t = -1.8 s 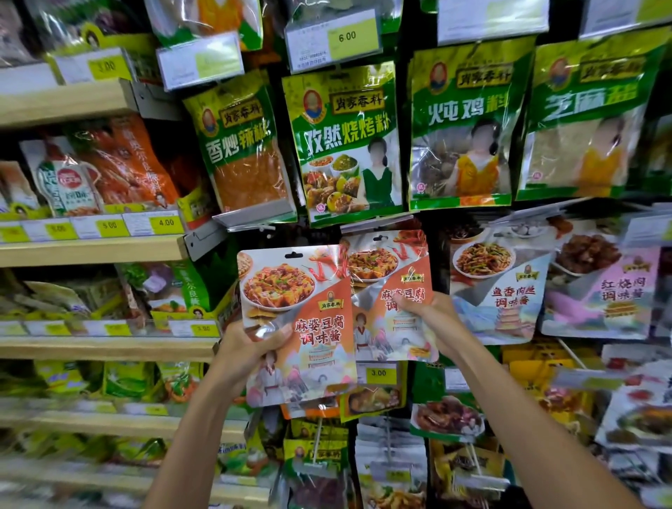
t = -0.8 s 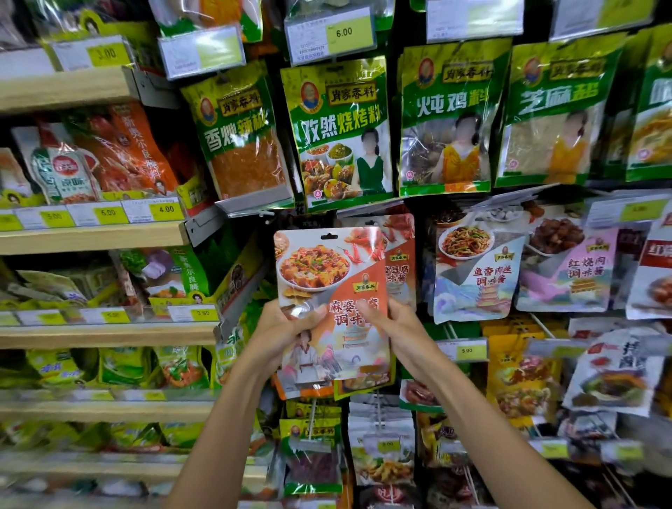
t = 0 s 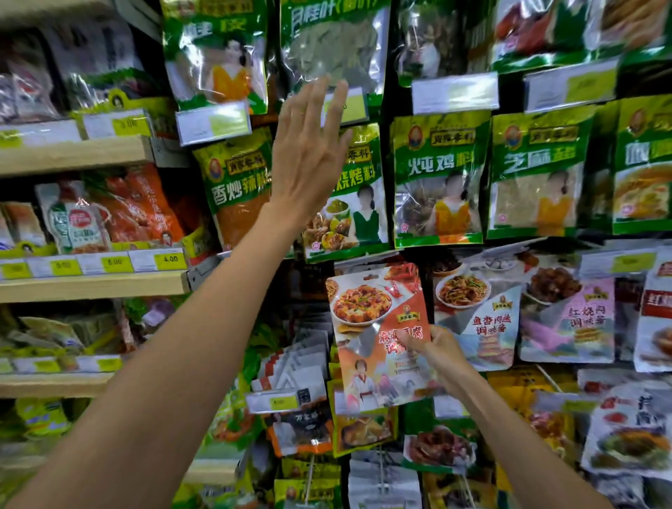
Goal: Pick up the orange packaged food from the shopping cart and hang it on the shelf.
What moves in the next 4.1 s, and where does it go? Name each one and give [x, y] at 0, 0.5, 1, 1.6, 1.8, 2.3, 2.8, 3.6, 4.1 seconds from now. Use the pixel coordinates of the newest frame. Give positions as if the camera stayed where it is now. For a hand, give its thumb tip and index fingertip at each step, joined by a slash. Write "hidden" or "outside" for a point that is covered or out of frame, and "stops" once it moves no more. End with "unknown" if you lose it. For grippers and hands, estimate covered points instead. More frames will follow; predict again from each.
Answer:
orange mapo tofu sauce packet: [380, 336] [382, 328] [378, 314] [372, 310] [386, 318] [386, 318] hidden hidden hidden
left hand: [346, 128]/[333, 89] [347, 120]/[330, 83] [350, 118]/[329, 83] [341, 162]/[333, 137] [382, 252]/[380, 247] outside outside outside outside
right hand: [393, 331]/[396, 337] [395, 325]/[395, 328] [387, 312]/[389, 313] [410, 328]/[415, 318] [447, 353]/[437, 354] outside outside outside outside

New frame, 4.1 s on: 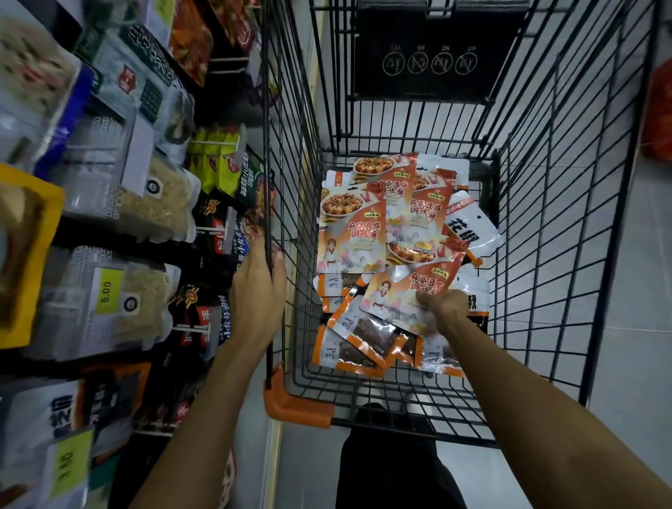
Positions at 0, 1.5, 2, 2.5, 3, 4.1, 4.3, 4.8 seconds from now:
orange mapo tofu sauce packet: [412, 283] [249, 202] [248, 198] [217, 200] hidden hidden hidden hidden
orange mapo tofu sauce packet: [352, 229] [354, 229] [351, 228] [388, 197] hidden hidden hidden hidden
left hand: [279, 252]/[268, 243] [252, 215]/[249, 207] [252, 211]/[250, 204] [223, 219]/[226, 208] unknown
right hand: [416, 295]/[427, 299] [370, 224]/[383, 226] [349, 232]/[352, 231] [396, 206]/[405, 211] [454, 404]/[432, 353] unknown

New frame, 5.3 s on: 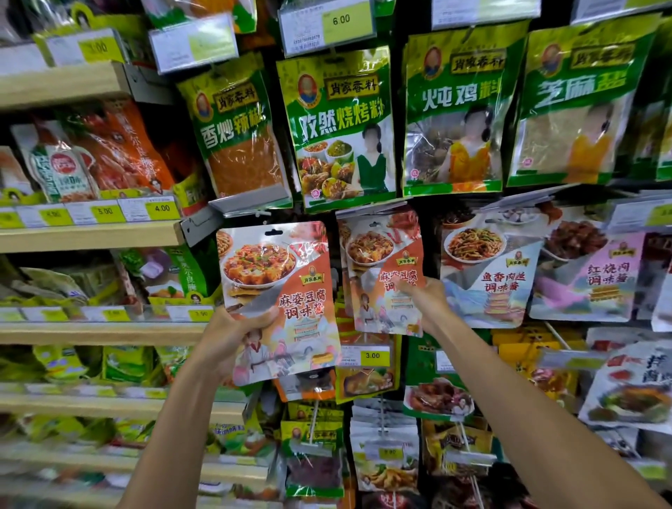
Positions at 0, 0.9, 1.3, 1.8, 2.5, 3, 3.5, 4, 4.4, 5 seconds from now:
orange mapo tofu sauce packet: [278, 301] [376, 325] [379, 307] [381, 283] [385, 291] [385, 280] [384, 275] [371, 275] [371, 275] hidden
orange mapo tofu sauce packet: [384, 273] [378, 235] [378, 235] hidden hidden hidden hidden hidden hidden hidden
left hand: [278, 311]/[259, 327] [376, 336]/[357, 348] [363, 328]/[359, 335] [286, 211]/[293, 207] [351, 46]/outside [355, 34]/outside [352, 39]/outside [460, 269]/[455, 252] [646, 457]/[651, 475] outside
right hand: [392, 278]/[398, 276] [395, 335]/[394, 328] [398, 309]/[400, 306] [398, 283]/[399, 282] [400, 285]/[398, 289] [400, 278]/[401, 282] [401, 274]/[402, 279] [502, 344]/[496, 338] outside outside

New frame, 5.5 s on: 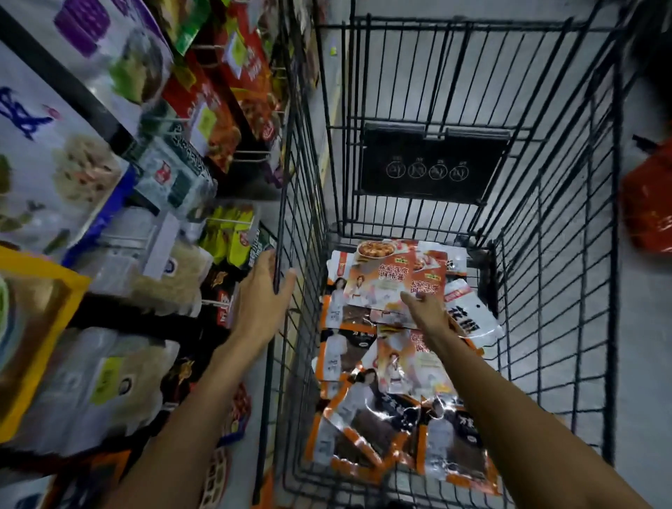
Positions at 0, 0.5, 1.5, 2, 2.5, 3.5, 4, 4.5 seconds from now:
orange mapo tofu sauce packet: [378, 275] [377, 278] [394, 294] [347, 306] [344, 312] hidden hidden hidden
orange mapo tofu sauce packet: [424, 279] [424, 279] [410, 277] [402, 275] [413, 288] hidden hidden hidden
left hand: [291, 266]/[271, 247] [291, 263]/[292, 265] [380, 284]/[381, 294] [351, 302]/[333, 308] [349, 309]/[331, 310] unknown
right hand: [400, 292]/[406, 298] [381, 291]/[418, 282] [423, 320]/[414, 302] [398, 282]/[415, 295] [410, 301]/[421, 300] unknown

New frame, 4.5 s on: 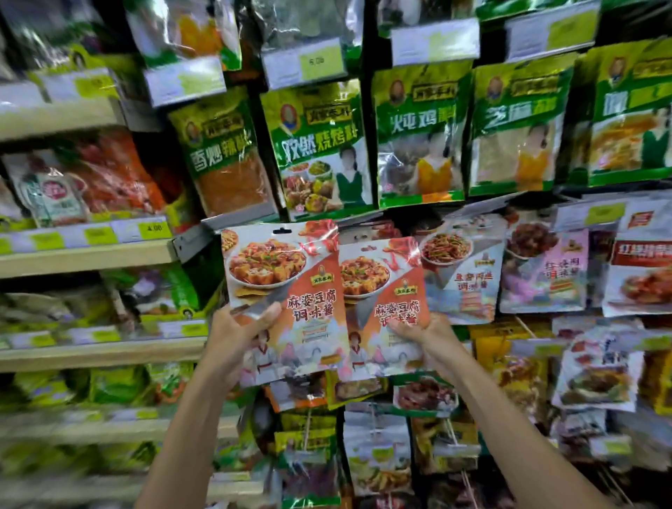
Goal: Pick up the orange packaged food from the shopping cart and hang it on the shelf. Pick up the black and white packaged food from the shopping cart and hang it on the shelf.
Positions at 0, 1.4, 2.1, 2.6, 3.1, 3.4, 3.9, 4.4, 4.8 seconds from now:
orange mapo tofu sauce packet: [286, 302] [339, 308] [376, 301] [375, 297] [367, 293] [368, 291] [366, 285] stops
orange mapo tofu sauce packet: [383, 307] [363, 231] [363, 231] [363, 231] hidden hidden hidden hidden hidden
left hand: [281, 306]/[269, 322] [331, 316]/[319, 326] [316, 82]/[305, 53] [323, 69]/[308, 32] [324, 74]/[307, 35] [325, 74]/[308, 35] [325, 76]/[309, 34] [342, 111]/[333, 81] [555, 353]/[553, 351]
right hand: [387, 325]/[388, 318] [374, 295]/[365, 295] [399, 290]/[396, 289] [396, 288]/[392, 288] [389, 284]/[387, 282] [388, 281]/[386, 279] [387, 277]/[387, 283] [415, 304]/[425, 291] [612, 379]/[601, 380]

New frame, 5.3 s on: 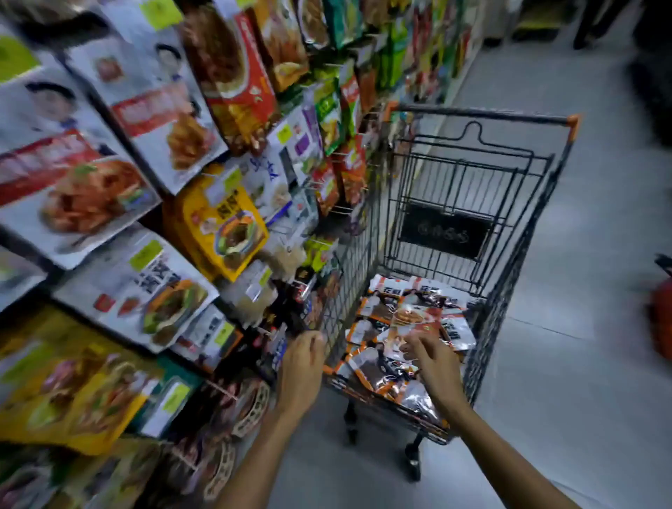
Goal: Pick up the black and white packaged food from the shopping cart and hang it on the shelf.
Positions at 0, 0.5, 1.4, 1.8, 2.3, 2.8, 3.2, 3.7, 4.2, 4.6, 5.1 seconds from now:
orange mapo tofu sauce packet: [412, 327] [412, 327] [419, 320] [408, 293] [373, 294] [369, 291] [368, 288] [373, 252] [258, 255] outside hidden
black and white peppercorn packet: [455, 333] [455, 333] [455, 333] [455, 333] [441, 330] [438, 329] [437, 316] [446, 273] [375, 240] [124, 298] outside
left hand: [317, 339]/[322, 347] [342, 268]/[329, 262] [339, 272]/[337, 275] [390, 286]/[379, 281] [372, 302]/[366, 304] [370, 299]/[362, 298] [369, 297]/[363, 297] [372, 259]/[364, 264] [251, 267]/[237, 306] outside unknown
right hand: [411, 336]/[401, 343] [432, 328]/[429, 338] [430, 331]/[428, 330] [420, 314]/[418, 310] [437, 342]/[432, 345] [430, 325]/[437, 335] [421, 312]/[427, 314] [435, 271]/[440, 272] [381, 257]/[382, 251] [115, 328]/[139, 295] outside

